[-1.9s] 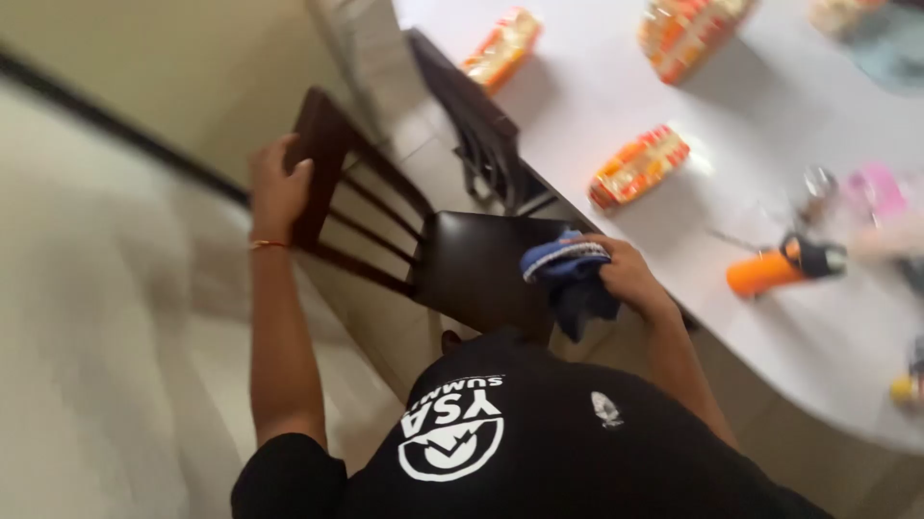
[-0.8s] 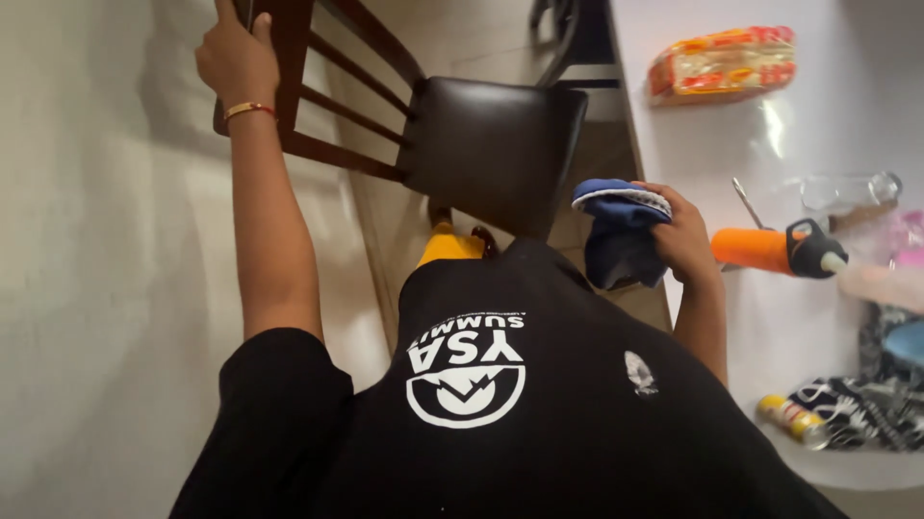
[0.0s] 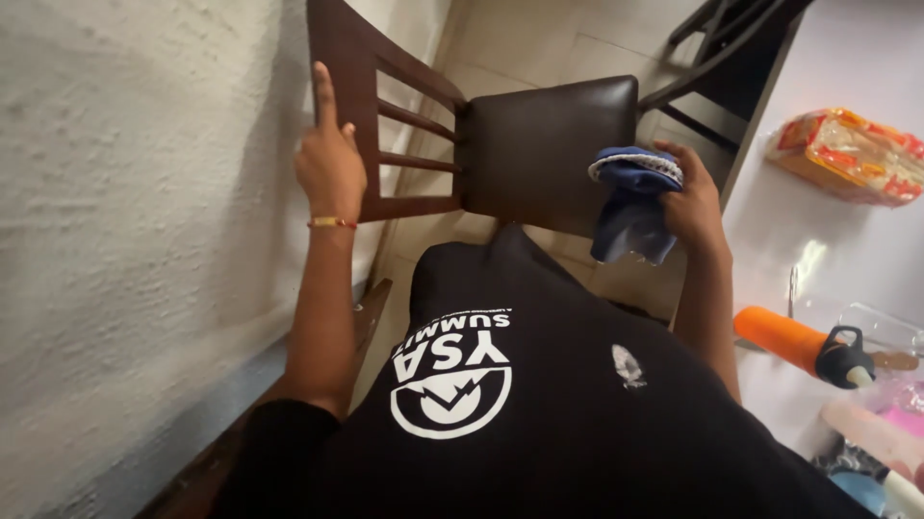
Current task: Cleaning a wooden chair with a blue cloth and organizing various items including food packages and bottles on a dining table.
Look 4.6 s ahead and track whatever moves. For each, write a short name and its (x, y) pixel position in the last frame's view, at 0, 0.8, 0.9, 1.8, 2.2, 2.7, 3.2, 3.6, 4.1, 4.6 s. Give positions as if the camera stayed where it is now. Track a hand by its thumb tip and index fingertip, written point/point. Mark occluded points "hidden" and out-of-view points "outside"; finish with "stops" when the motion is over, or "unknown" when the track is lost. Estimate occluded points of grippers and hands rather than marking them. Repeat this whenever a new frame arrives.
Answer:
wooden chair with black padded seat: (479, 156) (417, 233) (417, 233) (441, 246) (447, 218) (471, 161) (465, 149) (471, 160) (468, 161) (469, 173)
blue cloth with white edge: (634, 199) (395, 212) (391, 215) (347, 250) (424, 229) (417, 202) (474, 199) (432, 222) (465, 224) (380, 168)
left hand: (351, 125)/(320, 65) (319, 281)/(328, 253) (322, 295)/(332, 269) (330, 262)/(321, 229) (383, 233)/(319, 198) (388, 208)/(342, 156) (384, 205)/(349, 150) (386, 205)/(347, 153) (380, 208)/(340, 150) (379, 211)/(335, 158)
right hand: (666, 199)/(658, 147) (312, 143)/(315, 116) unknown

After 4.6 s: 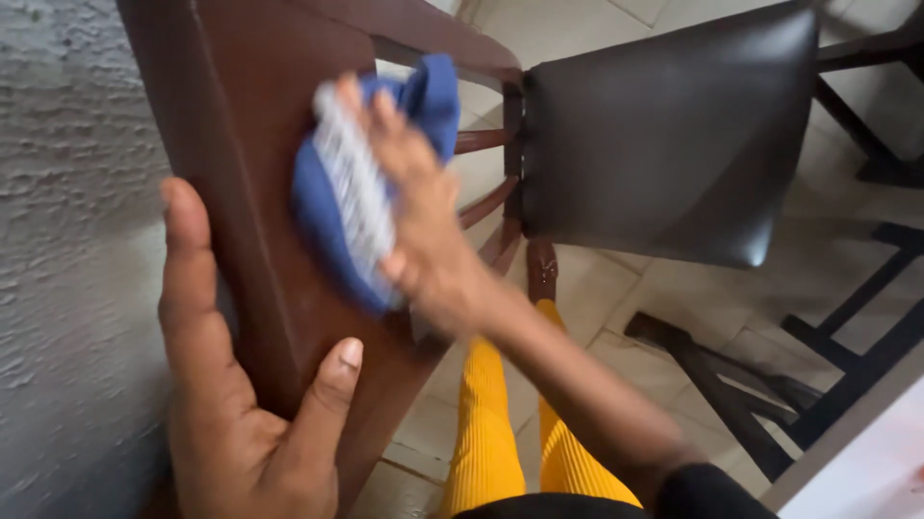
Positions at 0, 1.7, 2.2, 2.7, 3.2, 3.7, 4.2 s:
wooden chair with black padded seat: (537, 156) (513, 158) stops
blue cloth with white edge: (368, 180) (609, 53) (654, 84) (628, 131) (602, 177) (710, 154) (836, 128)
right hand: (385, 257)/(366, 161) (617, 82)/(628, 35) (580, 97)/(590, 59) unknown

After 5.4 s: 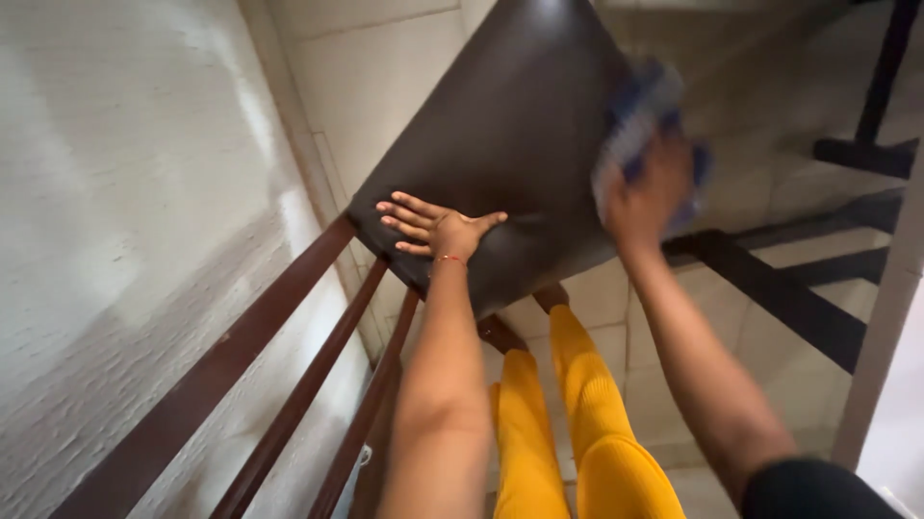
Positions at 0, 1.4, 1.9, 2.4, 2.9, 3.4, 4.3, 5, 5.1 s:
blue cloth with white edge: (650, 144) (536, 239) (404, 222) (504, 275) (660, 168) (586, 78) (359, 184) (498, 135) (472, 139)
left hand: (504, 214)/(390, 196) (453, 296)/(423, 281) (460, 382)/(418, 359) (443, 350)/(413, 335) (478, 233)/(376, 242) (483, 227)/(380, 243) (459, 222)/(383, 247) (485, 223)/(382, 239) (487, 226)/(390, 233)
right hand: (609, 158)/(652, 125) (502, 275)/(511, 242) (350, 260)/(327, 231) (499, 317)/(501, 295) (672, 169)/(689, 160) (533, 107)/(566, 57) (362, 205)/(352, 202) (506, 129)/(562, 70) (422, 169)/(469, 100)

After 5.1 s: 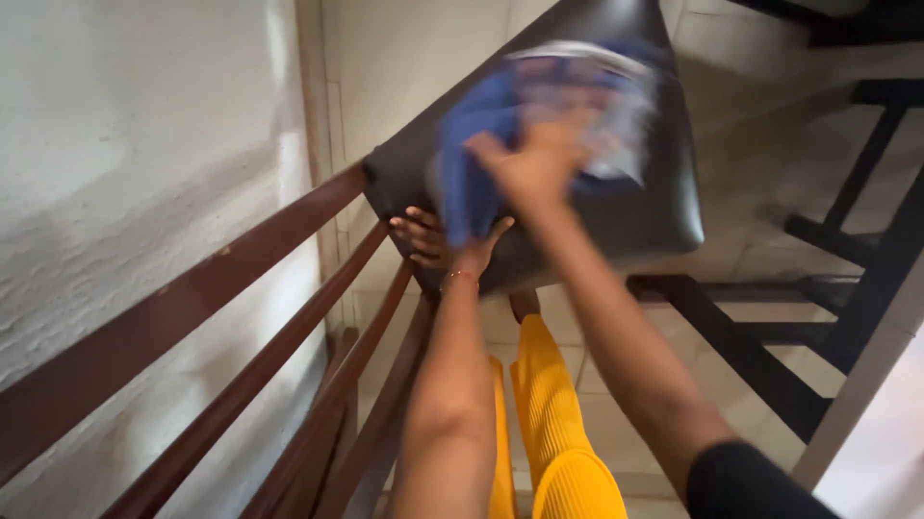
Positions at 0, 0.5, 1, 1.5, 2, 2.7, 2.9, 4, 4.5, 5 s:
blue cloth with white edge: (534, 127) (508, 70) (670, 245) (510, 80) (483, 192) (437, 246) (523, 283) (605, 219) (510, 179) (402, 134)
left hand: (509, 220)/(409, 204) (504, 221)/(398, 213) (508, 221)/(401, 214) (503, 220)/(396, 211) (484, 281)/(426, 252) (465, 374)/(463, 346) (477, 388)/(479, 361) unknown
right hand: (475, 143)/(540, 88) (530, 47)/(557, 3) (641, 246)/(698, 226) (490, 77)/(525, 55) (497, 174)/(490, 143) (447, 284)/(422, 265) (524, 316)/(504, 291) (562, 200)/(649, 192) unknown

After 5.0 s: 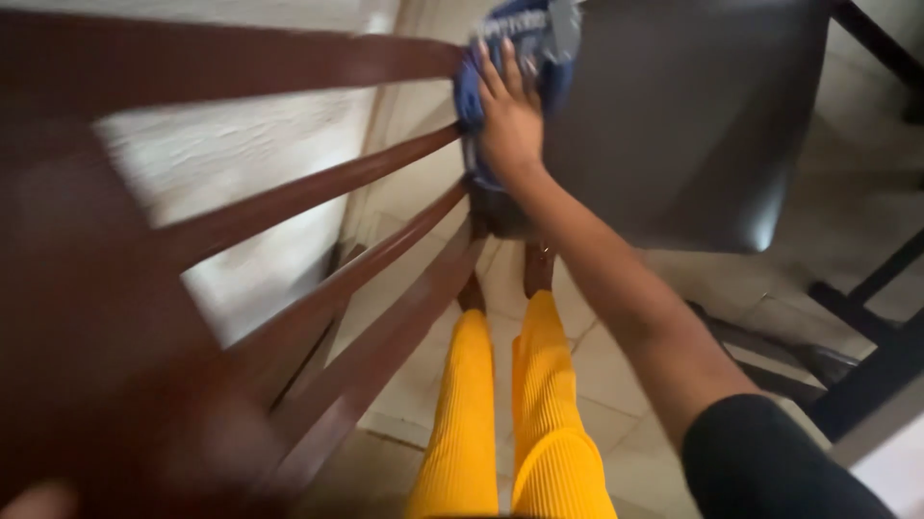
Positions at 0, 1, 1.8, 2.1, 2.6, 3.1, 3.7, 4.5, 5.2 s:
wooden chair with black padded seat: (484, 151) (489, 185) (483, 171) (485, 153) (489, 163) (487, 159) (491, 150) (485, 156) hidden
blue cloth with white edge: (517, 72) outside (421, 264) (339, 438) (338, 292) (420, 211) (346, 312) (295, 228) (430, 166)
right hand: (487, 109)/(473, 64) outside (422, 270)/(429, 276) (316, 473)/(318, 423) (323, 272)/(321, 265) (406, 196)/(400, 203) (350, 298)/(340, 300) (293, 183)/(275, 189) (428, 143)/(413, 148)

